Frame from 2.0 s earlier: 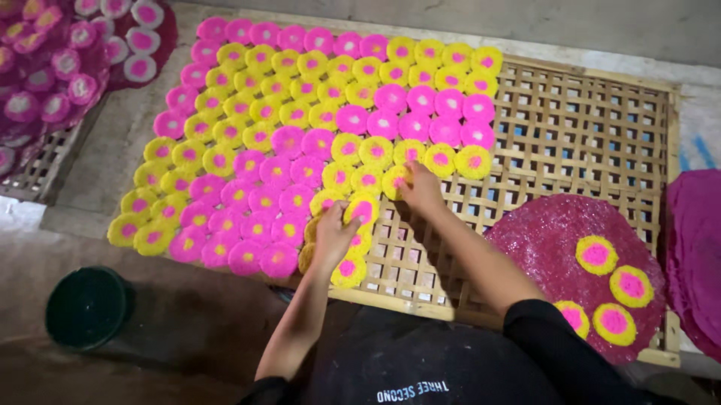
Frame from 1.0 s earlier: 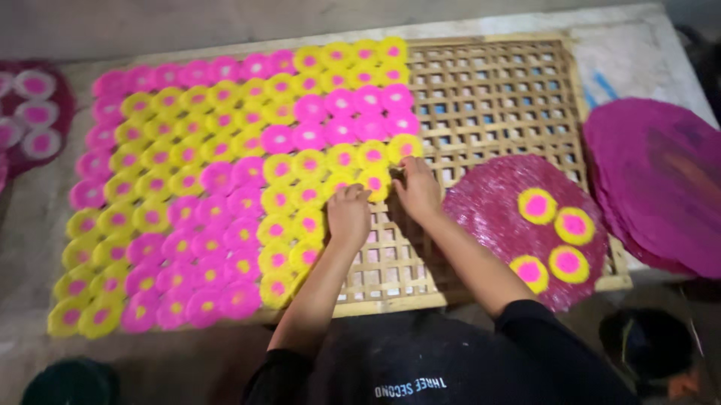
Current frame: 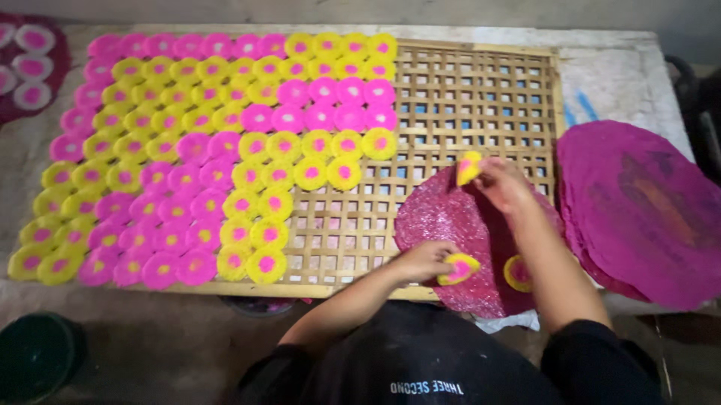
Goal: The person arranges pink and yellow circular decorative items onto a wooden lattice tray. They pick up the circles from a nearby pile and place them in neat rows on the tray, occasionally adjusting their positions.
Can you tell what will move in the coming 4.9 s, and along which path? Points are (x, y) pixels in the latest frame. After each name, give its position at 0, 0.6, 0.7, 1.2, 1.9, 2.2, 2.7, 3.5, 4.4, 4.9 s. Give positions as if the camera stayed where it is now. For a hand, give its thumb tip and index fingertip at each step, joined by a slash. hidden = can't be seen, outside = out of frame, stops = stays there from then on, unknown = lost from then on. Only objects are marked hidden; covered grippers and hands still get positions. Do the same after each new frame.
yellow disc with pink center: (469, 168) (372, 173) (376, 173) (374, 173) stops
yellow disc with pink center: (458, 269) (307, 237) (308, 235) (305, 232) (305, 203) (301, 205) stops
yellow disc with pink center: (529, 240) (529, 240) (529, 240) (529, 240) (529, 240) (529, 240) (529, 240) (561, 229) (344, 209) (335, 202)
yellow disc with pink center: (519, 272) (519, 272) (519, 272) (519, 272) (519, 272) (519, 272) (519, 272) (515, 286) (289, 240) (373, 215)
left hand: (454, 269)/(461, 258) (309, 238)/(309, 224) (310, 237)/(311, 223) (305, 234)/(307, 221) (279, 196)/(272, 186) (279, 207)/(275, 196) (372, 228)/(375, 218) (514, 286)/(512, 270) (292, 244)/(282, 234) (349, 216)/(344, 206)
right hand: (482, 168)/(482, 164) (373, 192)/(373, 185) (380, 187)/(381, 182) (382, 168)/(386, 157) (316, 197)/(313, 191) (308, 207)/(313, 190) (451, 208)/(464, 199) (578, 230)/(574, 225) (341, 206)/(347, 192) (373, 208)/(367, 209)

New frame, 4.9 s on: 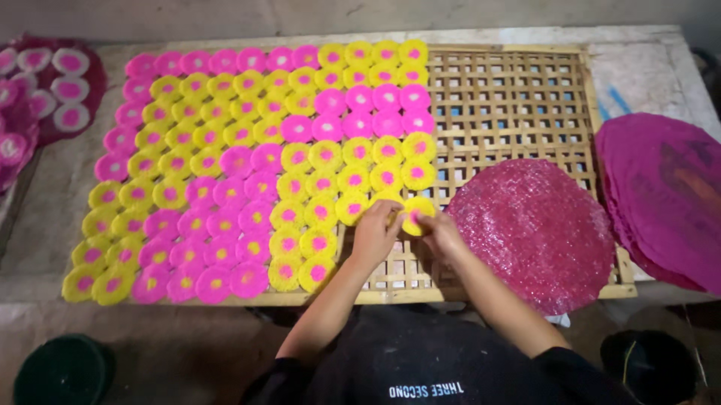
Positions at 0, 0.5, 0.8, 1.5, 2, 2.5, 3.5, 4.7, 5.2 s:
yellow disc with pink center: (418, 216) (420, 202) (414, 204) (414, 204) (414, 204) hidden hidden hidden hidden
round dark red mesh sheet: (530, 235) (530, 235) (516, 233) (673, 205) (663, 202) hidden hidden hidden hidden
left hand: (404, 216)/(398, 206) (405, 220)/(408, 204) (402, 223)/(404, 208) (413, 253)/(412, 237) (343, 283)/(337, 271) (127, 391)/(115, 384) outside outside outside
right hand: (418, 209)/(410, 210) (436, 199)/(447, 182) (564, 201)/(577, 191) outside (683, 221)/(718, 219) (270, 235)/(267, 214) outside outside outside

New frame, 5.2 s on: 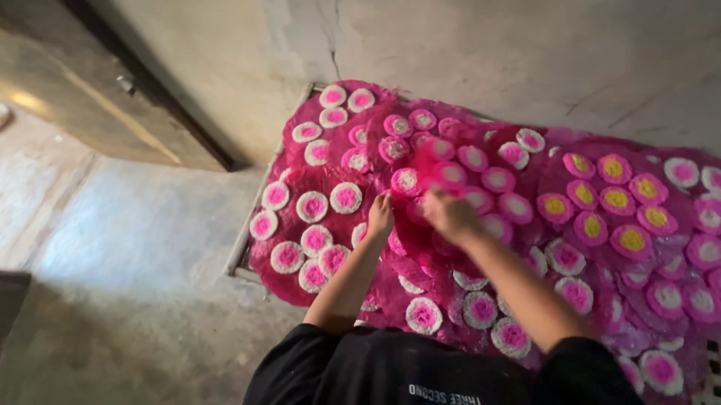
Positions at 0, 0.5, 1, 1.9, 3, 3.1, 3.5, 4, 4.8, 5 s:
round dark red mesh sheet: (464, 194) (453, 208) (452, 212) (334, 230) (623, 360) outside outside outside outside outside
pink disc with white center: hidden (416, 147) (397, 157) (261, 218) outside outside outside outside outside outside
pink disc with white center: hidden (417, 208) (412, 223) (308, 262) (631, 349) outside outside outside outside outside
pink disc with white center: hidden (449, 159) (436, 161) (292, 198) outside outside outside outside outside outside
pink disc with white center: hidden (475, 180) (464, 173) (319, 187) outside outside outside outside outside outside
pink disc with white center: hidden (432, 178) (421, 187) (296, 230) (701, 352) outside outside outside outside outside
pink disc with white center: hidden (456, 205) (448, 210) (327, 221) outside outside outside outside outside outside
pink disc with white center: hidden (443, 237) (440, 247) (346, 255) outside outside outside outside outside outside
pink disc with white center: hidden (477, 235) (473, 232) (362, 222) outside outside outside outside outside outside
pink disc with white center: hidden (495, 207) (482, 192) (351, 192) outside outside outside outside outside outside
left hand: (391, 195)/(392, 195) (397, 210)/(391, 196) (383, 205)/(382, 200) (285, 272)/(271, 261) (663, 342)/(687, 322) outside outside outside outside outside
right hand: (429, 204)/(432, 206) (509, 219)/(530, 218) (499, 197)/(509, 193) (353, 173)/(356, 163) outside outside outside outside unknown

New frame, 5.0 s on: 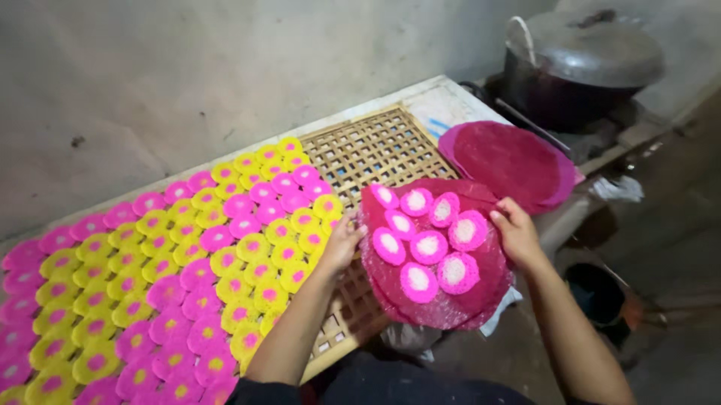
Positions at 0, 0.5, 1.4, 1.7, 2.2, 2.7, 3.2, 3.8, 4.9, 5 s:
round dark red mesh sheet: (435, 253) (420, 224) (411, 233) stops
pink disc with white center: (384, 196) (384, 178) (377, 171) (343, 133) (312, 123) (307, 127) stops
pink disc with white center: (389, 245) (388, 229) (406, 231) (359, 197) (340, 177) (342, 137) (331, 122) (325, 124) stops
pink disc with white center: (416, 202) (409, 183) (409, 183) (409, 183) (409, 183) (409, 183) (411, 183) (378, 146) (344, 115) (344, 115)
pink disc with white center: (444, 209) (436, 191) (436, 191) (436, 191) (436, 191) (436, 191) (436, 191) (436, 191) (424, 181) (422, 180)
pink disc with white center: (400, 223) (397, 204) (397, 204) (397, 204) (397, 204) (397, 204) (397, 204) (397, 204) (391, 154) (373, 137)
pink disc with white center: (428, 246) (423, 216) stops
pink disc with white center: (418, 281) (421, 250) stops
pink disc with white center: (457, 272) (452, 242) stops
pink disc with white center: (467, 231) (457, 213) stops
left hand: (366, 225)/(365, 208) (358, 218)/(347, 202) (401, 229)/(395, 226) (357, 195)/(351, 193) (339, 172)/(336, 176) (371, 137)/(359, 130) (409, 175)/(396, 166) (378, 127)/(366, 126) (390, 155)/(390, 151) (374, 139)/(372, 135)
right hand: (492, 207)/(491, 207) (485, 193)/(488, 186) (382, 171)/(377, 169) (344, 126)/(341, 127) (315, 121)/(315, 113) (340, 128)/(335, 126) (331, 115)/(330, 104) (378, 127)/(375, 137) (437, 182)/(419, 171) (432, 179)/(417, 171)

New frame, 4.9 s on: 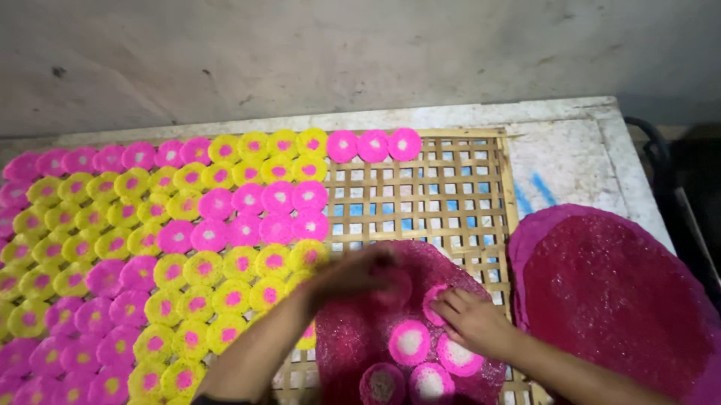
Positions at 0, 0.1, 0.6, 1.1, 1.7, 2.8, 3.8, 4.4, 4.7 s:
pink disc with white center: (438, 303) (436, 300) (441, 158) (424, 143) (428, 137) stops
pink disc with white center: (391, 287) (387, 238) (384, 210) (400, 163) (451, 132) (455, 137) stops
pink disc with white center: (410, 342) (410, 342) (410, 342) (410, 342) (410, 342) (439, 353) (487, 128) (475, 142) (475, 142)
pink disc with white center: (460, 353) (460, 353) (460, 353) (460, 353) (460, 353) (465, 347) hidden (464, 320) (464, 320)
left hand: (392, 282)/(397, 271) (391, 237)/(394, 225) (379, 209)/(370, 195) (398, 163)/(395, 154) (419, 278)/(429, 262) (446, 345)/(431, 333) (469, 127)/(470, 124) (381, 302)/(381, 273) (389, 368)/(386, 351)
right hand: (446, 331)/(432, 301) (442, 321)/(429, 299) (443, 158)/(445, 145) (419, 142)/(418, 138) (449, 134)/(454, 125) (470, 372)/(468, 350) (496, 129)/(495, 120) (428, 259)/(421, 243) (414, 377)/(398, 345)

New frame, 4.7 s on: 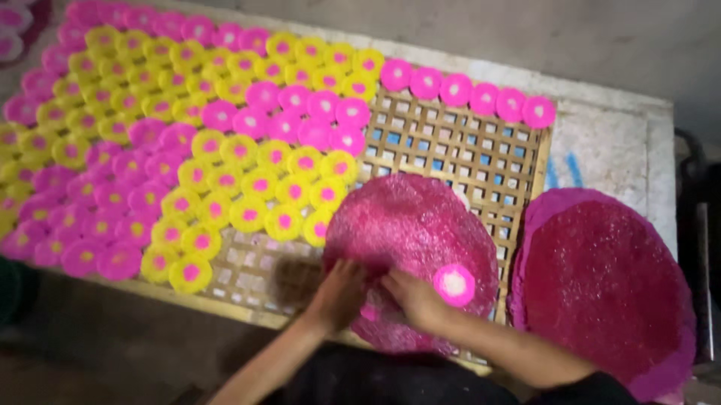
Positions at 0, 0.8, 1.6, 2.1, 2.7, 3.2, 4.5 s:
round dark red mesh sheet: (410, 261) (410, 261) (410, 261) (410, 261) (410, 261) (410, 261) (451, 251)
pink disc with white center: (366, 306) (401, 140) (359, 97) stops
pink disc with white center: (406, 309) (406, 309) (392, 298) (387, 322) (395, 111) (397, 112) (382, 123)
pink disc with white center: (454, 285) (454, 285) (427, 285) (427, 269) (444, 162) (448, 131) (412, 130)
left hand: (367, 293)/(369, 278) (355, 264)/(360, 246) (380, 296)/(388, 273) (379, 316)/(384, 305) (394, 113)/(393, 102) (390, 104)/(387, 96) (343, 230)/(346, 216)
right hand: (389, 307)/(382, 275) (409, 132)/(405, 127) (403, 248)/(400, 233) (427, 271)/(424, 266) (454, 159)/(451, 151) (456, 122)/(454, 119) (523, 249)/(525, 243)

